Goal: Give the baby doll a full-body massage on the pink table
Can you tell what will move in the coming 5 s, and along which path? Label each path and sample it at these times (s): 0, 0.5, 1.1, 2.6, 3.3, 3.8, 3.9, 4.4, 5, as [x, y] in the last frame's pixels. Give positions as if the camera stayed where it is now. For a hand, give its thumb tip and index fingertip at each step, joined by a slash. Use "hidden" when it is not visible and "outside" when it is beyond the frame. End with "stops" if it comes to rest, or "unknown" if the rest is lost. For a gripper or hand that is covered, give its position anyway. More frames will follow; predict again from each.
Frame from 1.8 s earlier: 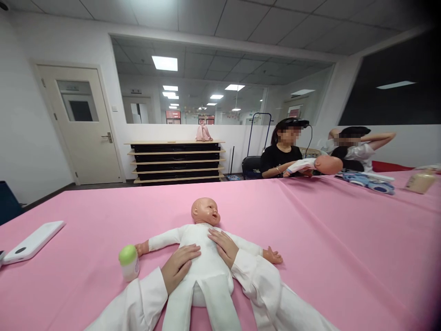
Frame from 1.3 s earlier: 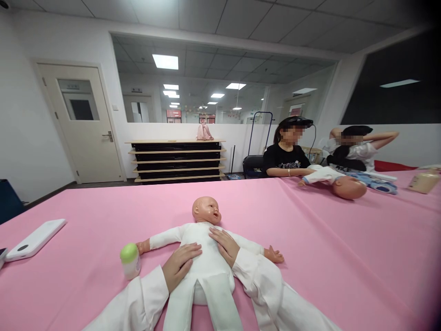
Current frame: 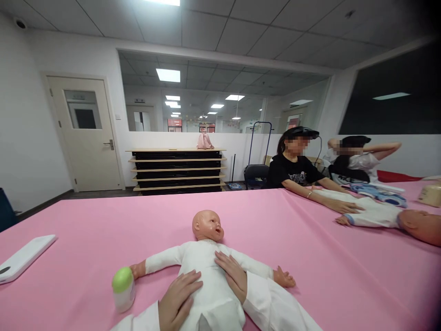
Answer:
left hand: [191, 296]/[201, 281] [190, 291]/[200, 279] [186, 295]/[195, 280] [193, 280]/[204, 270] [221, 328]/[234, 308] [196, 280]/[207, 268] [194, 285]/[204, 270] [226, 326]/[237, 308] [185, 289]/[193, 269]
right hand: [222, 270]/[211, 257] [223, 267]/[211, 257] [223, 267]/[211, 261] [215, 252]/[205, 250] [194, 268]/[182, 276] [204, 250]/[194, 247] [210, 255]/[200, 250] [193, 261]/[184, 267] [216, 260]/[208, 249]

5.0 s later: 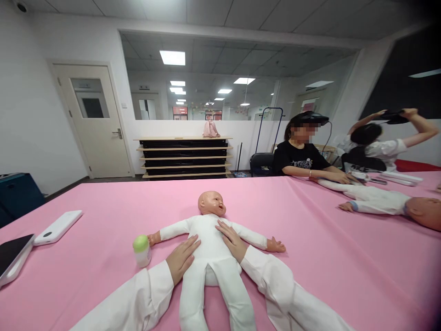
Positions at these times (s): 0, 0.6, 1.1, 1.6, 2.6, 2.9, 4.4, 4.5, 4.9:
baby doll in white bodysuit: [211, 247] [211, 243] [211, 245] [210, 243] [211, 247] [210, 246] [212, 254] [213, 253] [211, 236]
left hand: [193, 256]/[200, 241] [210, 229]/[216, 223] [195, 231]/[196, 219] [171, 236]/[172, 221] [171, 233]/[177, 225] [180, 232]/[186, 223] [202, 317]/[214, 307] [202, 316]/[213, 306] [199, 299]/[203, 273]
right hand: [221, 235]/[214, 226] [214, 229]/[209, 219] [225, 233]/[225, 224] [254, 240]/[253, 225] [254, 231]/[251, 220] [243, 235]/[237, 224] outside/[206, 329] [222, 329]/[208, 318] [227, 298]/[214, 271]

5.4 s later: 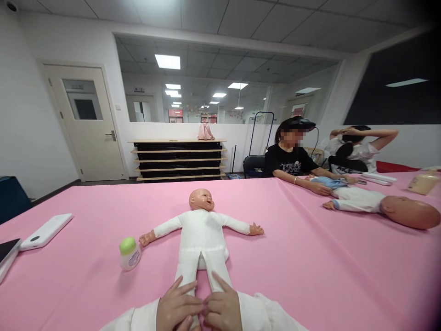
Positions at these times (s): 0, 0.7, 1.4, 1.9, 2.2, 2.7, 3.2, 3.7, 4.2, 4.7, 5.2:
left hand: [194, 317]/[203, 310] [184, 290]/[189, 265] unknown
right hand: [203, 320]/[205, 322] [215, 293]/[206, 263] unknown

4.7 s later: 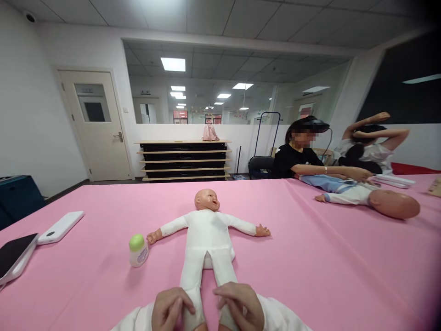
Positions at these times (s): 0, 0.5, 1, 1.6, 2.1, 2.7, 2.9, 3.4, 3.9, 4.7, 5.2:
left hand: [181, 295]/[194, 311] [189, 278]/[192, 257] [196, 318]/[207, 316] [193, 299]/[196, 271] [194, 286]/[195, 260] [194, 305]/[202, 307] [180, 299]/[189, 308] [197, 302]/[207, 283] unknown
right hand: [230, 300]/[217, 291] [219, 282]/[215, 255] [218, 327]/[201, 308] [221, 296]/[214, 264] [221, 280]/[218, 248] [212, 330]/[203, 322] [222, 320]/[207, 307] [215, 314]/[205, 293] [233, 299]/[221, 287] [238, 245]/[239, 241] [240, 221]/[235, 217]

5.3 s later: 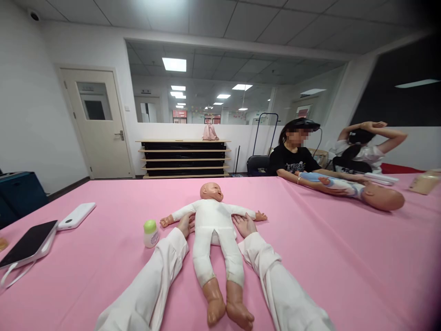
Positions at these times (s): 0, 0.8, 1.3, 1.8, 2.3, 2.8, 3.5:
left hand: [193, 212]/[198, 213] [188, 220]/[188, 216] [196, 229]/[198, 222] [195, 229]/[197, 223] [193, 225]/[196, 223] [195, 229]/[196, 225] [194, 228]/[193, 223]
right hand: [244, 212]/[239, 208] [235, 217]/[236, 213] [225, 223]/[227, 217] [228, 221]/[232, 218] [232, 217]/[234, 215] [227, 226]/[228, 216] [233, 222]/[234, 221]

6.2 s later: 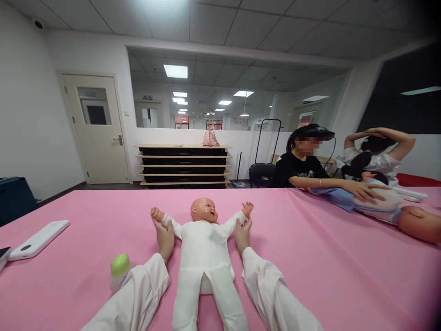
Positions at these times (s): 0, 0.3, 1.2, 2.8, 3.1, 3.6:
left hand: [173, 218]/[159, 209] [181, 214]/[178, 208] [180, 217]/[170, 207] unknown
right hand: [235, 217]/[243, 209] [224, 218]/[225, 206] [227, 217]/[237, 208] [232, 269]/[235, 245] [231, 251]/[235, 235] [229, 215]/[227, 215]

